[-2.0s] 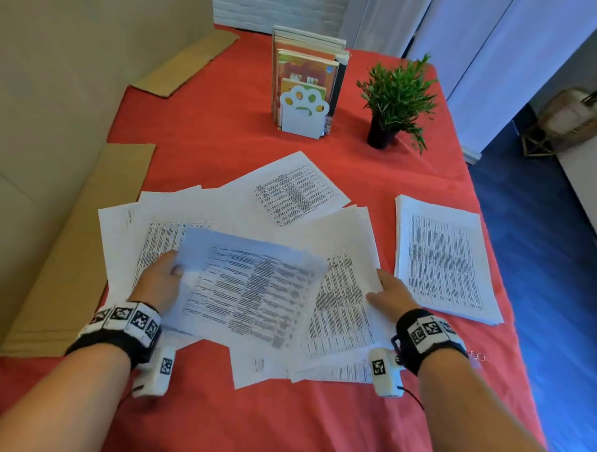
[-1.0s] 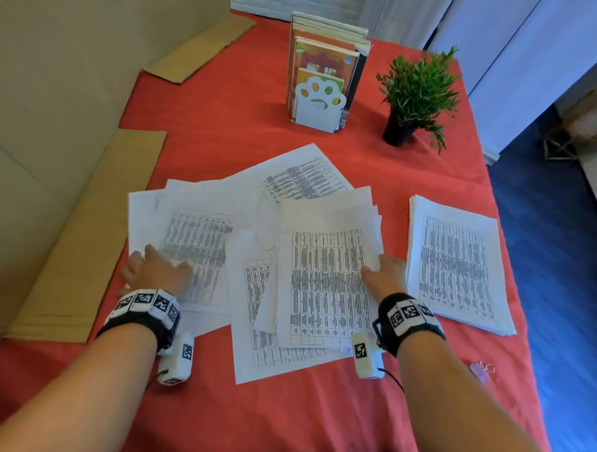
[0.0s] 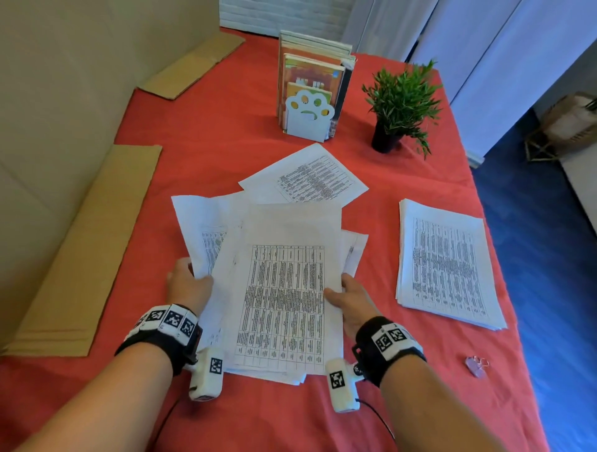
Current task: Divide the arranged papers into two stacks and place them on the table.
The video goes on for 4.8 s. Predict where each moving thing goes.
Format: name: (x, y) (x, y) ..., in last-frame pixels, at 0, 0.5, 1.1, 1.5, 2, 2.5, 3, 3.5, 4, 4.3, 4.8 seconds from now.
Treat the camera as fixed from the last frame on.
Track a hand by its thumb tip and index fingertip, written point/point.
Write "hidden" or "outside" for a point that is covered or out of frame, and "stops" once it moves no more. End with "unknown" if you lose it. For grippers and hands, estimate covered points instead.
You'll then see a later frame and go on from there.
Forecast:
bunch of printed papers: (280, 294) (286, 306) (278, 324) (277, 323) (231, 302) (217, 300) (247, 291) (291, 293) (299, 297) (308, 291) (345, 226)
single printed sheet: (306, 183) (306, 183) (306, 183) (318, 189) (334, 206) (320, 209) (349, 213) (334, 297) (326, 311) (339, 314) hidden
left hand: (205, 276)/(199, 260) (202, 289)/(189, 273) (242, 310)/(225, 287) (239, 311)/(223, 287) (179, 302)/(174, 280) (165, 301)/(153, 286) (212, 288)/(191, 273) (257, 275)/(244, 271) (269, 302)/(256, 272) (270, 301)/(260, 267) (295, 263)/(291, 235)
right hand: (323, 294)/(322, 280) (363, 299)/(380, 263) (327, 275)/(330, 255) (337, 255)/(323, 242) (352, 248)/(355, 229) (360, 248)/(361, 226) (402, 236)/(385, 211) (363, 302)/(357, 272) (352, 309)/(347, 298) (347, 296)/(357, 280) (391, 284)/(415, 257)

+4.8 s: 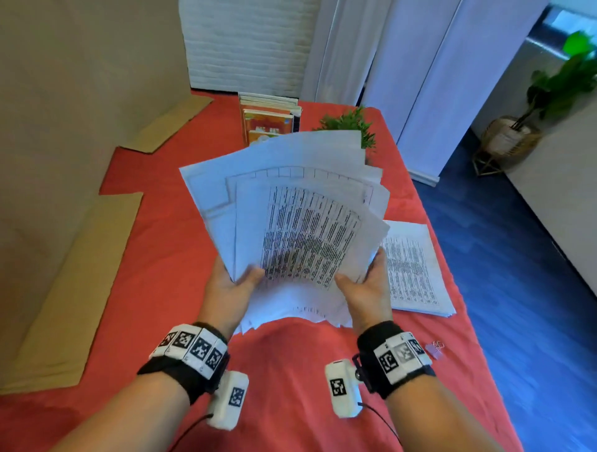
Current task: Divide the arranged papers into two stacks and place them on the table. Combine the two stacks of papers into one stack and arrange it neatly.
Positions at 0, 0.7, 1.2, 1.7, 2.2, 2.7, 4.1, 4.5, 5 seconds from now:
bunch of printed papers: (294, 233) (299, 287) (305, 297) (308, 289) (307, 294) (311, 284) (288, 324) stops
neat stack of printed papers: (410, 267) (410, 267) (410, 267) (410, 267) (410, 267) (410, 267) (394, 263) (388, 261) (363, 239)
left hand: (258, 268)/(251, 245) (277, 295)/(256, 270) (242, 264)/(232, 245) (269, 302)/(253, 270) (266, 296)/(254, 270) (272, 300)/(263, 278) (256, 313)/(244, 315) (259, 312)/(246, 313) (248, 310)/(244, 317)
right hand: (338, 276)/(350, 250) (330, 322)/(333, 301) (336, 322)/(337, 304) (341, 318)/(346, 288) (369, 289)/(366, 248) (353, 306)/(361, 275) (420, 298)/(449, 291) (415, 287)/(420, 284) (395, 268)/(396, 258)

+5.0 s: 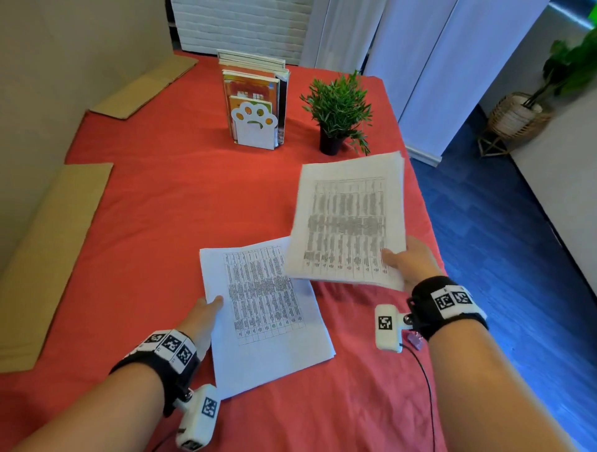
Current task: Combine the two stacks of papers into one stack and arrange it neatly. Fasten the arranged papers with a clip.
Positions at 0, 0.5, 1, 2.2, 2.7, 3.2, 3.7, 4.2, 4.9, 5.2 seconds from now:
bunch of printed papers: (265, 312) (263, 313) (290, 260) (290, 278) (279, 283) (298, 284) (302, 286) (296, 312) (286, 355) (285, 366)
left hand: (220, 295)/(217, 301) (223, 307)/(220, 301) (233, 280)/(231, 251) (251, 282)/(246, 252) (247, 274)/(247, 252) (261, 265)/(255, 250) (270, 293)/(260, 264) (268, 301)/(264, 291) (250, 324)/(233, 316) (273, 282)/(278, 269)
right hand: (381, 255)/(383, 243) (310, 325)/(316, 302) (330, 285)/(334, 269) (262, 303)/(244, 235) (310, 291)/(294, 228) (352, 283)/(362, 270) (337, 311)/(359, 285) (337, 311)/(345, 293) (334, 339)/(331, 335) (334, 345)/(330, 341)

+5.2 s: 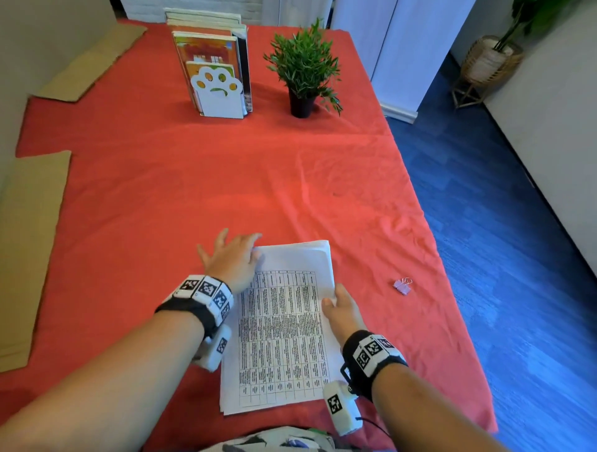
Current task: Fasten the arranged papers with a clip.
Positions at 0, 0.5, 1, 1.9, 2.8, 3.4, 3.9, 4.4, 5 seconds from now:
bunch of printed papers: (280, 326) (277, 330) (276, 329) (274, 334) (275, 291) (271, 224) (261, 224) (249, 218) (207, 190)
purple binder clip: (402, 286) (398, 283) (338, 261) (272, 252) (256, 224) (263, 151) (255, 166) (247, 165) (209, 145)
left hand: (258, 249)/(261, 236) (252, 257)/(250, 259) (256, 256)/(256, 259) (263, 254)/(261, 257) (243, 224)/(246, 233) (217, 224)/(200, 219) (204, 239)/(215, 249) (232, 257)/(235, 245) (192, 221)/(191, 217)
right hand: (325, 300)/(321, 298) (402, 281)/(410, 269) (340, 262)/(343, 265) (273, 258)/(273, 251) (309, 247)/(335, 209) (320, 245)/(316, 242) (306, 237)/(304, 235) (297, 226)/(293, 227) (308, 277)/(308, 264)

